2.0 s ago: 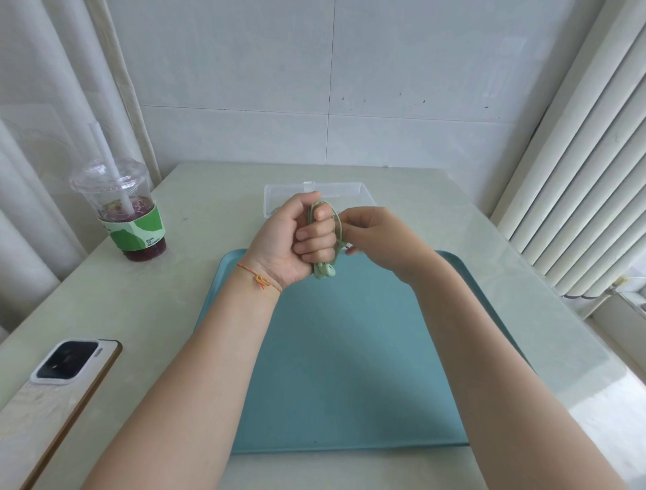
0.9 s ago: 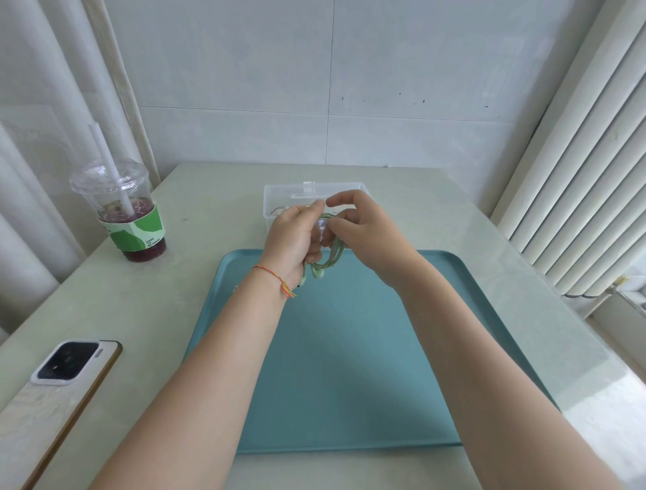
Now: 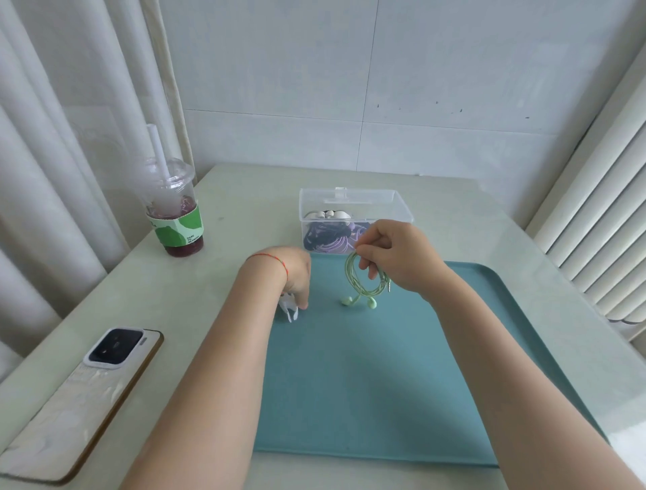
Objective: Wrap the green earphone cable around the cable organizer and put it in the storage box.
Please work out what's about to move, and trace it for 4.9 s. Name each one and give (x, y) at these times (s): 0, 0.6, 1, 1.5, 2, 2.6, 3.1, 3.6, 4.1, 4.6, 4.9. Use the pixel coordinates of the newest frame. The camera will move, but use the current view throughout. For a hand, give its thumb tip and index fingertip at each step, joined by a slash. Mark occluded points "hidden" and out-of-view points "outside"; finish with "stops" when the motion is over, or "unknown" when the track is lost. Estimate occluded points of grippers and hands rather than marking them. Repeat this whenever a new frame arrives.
green wired earphones: (366, 277) (373, 279) (380, 281) (388, 277) (390, 274) (388, 253) (367, 259) (375, 266) (380, 248) (379, 260) (377, 268)
white cable organizer: (289, 306) (332, 287) (340, 303) (344, 319) (344, 275) (365, 235) (348, 231) (345, 231) (360, 245) (372, 227) (370, 225)
left hand: (302, 305)/(297, 288) (310, 268)/(324, 274) (350, 296)/(357, 287) (340, 313)/(353, 306) (338, 267)/(350, 264) (372, 222)/(371, 227) (352, 216)/(365, 219) (349, 208)/(353, 213) (371, 224)/(372, 242) (368, 214)/(368, 232) (365, 213)/(370, 226)
right hand: (366, 249)/(364, 251) (371, 251)/(368, 254) (377, 252)/(375, 255) (386, 248)/(383, 251) (388, 245)/(386, 247) (389, 221)/(386, 224) (372, 231)/(370, 233) (375, 238)/(375, 239) (385, 218)/(380, 218) (380, 232)/(379, 233) (378, 245)/(373, 243)

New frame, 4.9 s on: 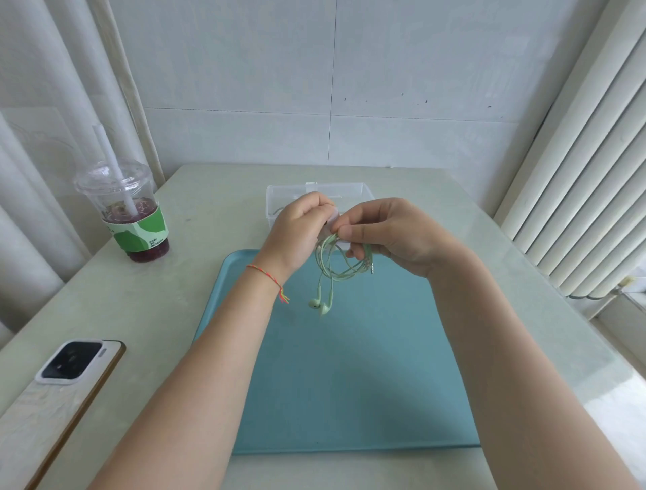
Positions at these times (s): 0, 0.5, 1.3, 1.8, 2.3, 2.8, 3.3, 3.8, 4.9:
green wired earphones: (341, 261) (346, 258) (334, 242) (330, 233) (328, 233) (321, 233) (350, 222) (343, 216) (322, 219)
white cable organizer: (331, 218) (341, 216) (327, 209) (324, 219) (322, 203) (325, 205) (346, 200) (336, 183) (312, 186)
left hand: (329, 207)/(333, 219) (337, 207)/(336, 221) (337, 199)/(329, 206) (320, 193)/(316, 211) (307, 192)/(316, 200) (305, 187)/(310, 210) (328, 195)/(339, 205) (329, 187)/(333, 194) (303, 191)/(319, 188)
right hand: (341, 238)/(335, 236) (342, 233)/(353, 228) (341, 222)/(334, 212) (339, 226)/(339, 218) (345, 213)/(331, 215) (337, 225)/(340, 225) (365, 199)/(360, 201) (350, 209)/(352, 205) (329, 219)/(334, 233)

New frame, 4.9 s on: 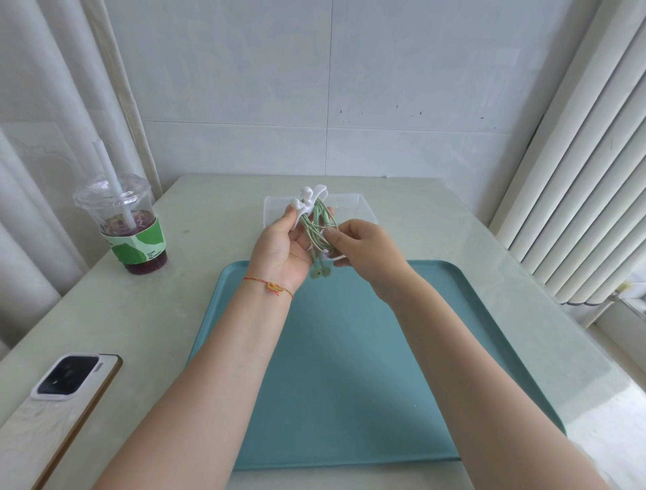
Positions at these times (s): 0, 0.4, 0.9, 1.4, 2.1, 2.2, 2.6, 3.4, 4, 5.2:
green wired earphones: (319, 230) (315, 221) (298, 220) (325, 225) (337, 237) (337, 238) (340, 240) (330, 228) (343, 235) (348, 226)
white cable organizer: (309, 199) (298, 194) (291, 197) (316, 205) (328, 214) (328, 216) (334, 218) (320, 208) (335, 214) (342, 214)
left hand: (300, 203)/(316, 200) (291, 199)/(305, 190) (273, 197)/(270, 214) (306, 207)/(289, 217) (317, 214)/(300, 222) (317, 214)/(298, 222) (321, 217)/(305, 225) (314, 214)/(314, 214) (327, 226)/(336, 223) (327, 214)/(317, 227)
right hand: (326, 231)/(330, 244) (303, 256)/(310, 250) (291, 256)/(297, 253) (346, 225)/(343, 215) (347, 219)/(347, 215) (347, 228)/(341, 216) (360, 222)/(362, 208) (352, 241)/(345, 227) (357, 218)/(350, 222) (356, 213)/(352, 214)

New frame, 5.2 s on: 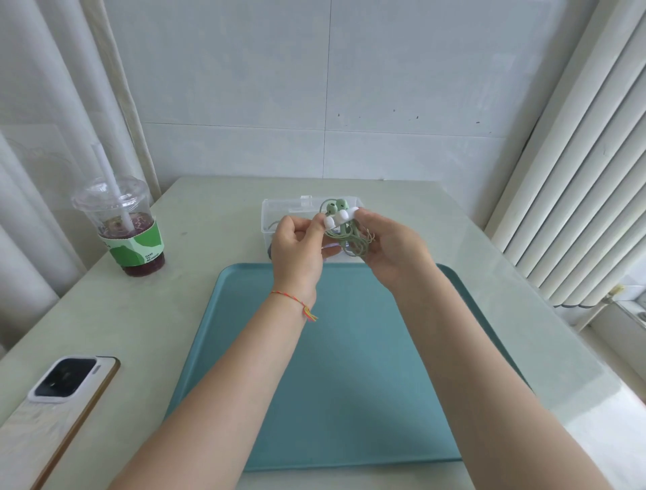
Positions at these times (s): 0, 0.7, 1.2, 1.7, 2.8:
green wired earphones: (345, 229) (346, 232) (326, 230) (346, 204) (344, 241)
white cable organizer: (339, 217) (334, 214) (322, 216) (341, 191) (340, 233)
left hand: (325, 217)/(315, 230) (324, 216)/(310, 228) (306, 211)/(294, 218) (272, 212)/(274, 203) (273, 200)/(280, 206)
right hand: (353, 217)/(349, 218) (350, 215)/(347, 221) (337, 221)/(338, 225) (353, 193)/(357, 194) (361, 193)/(353, 212)

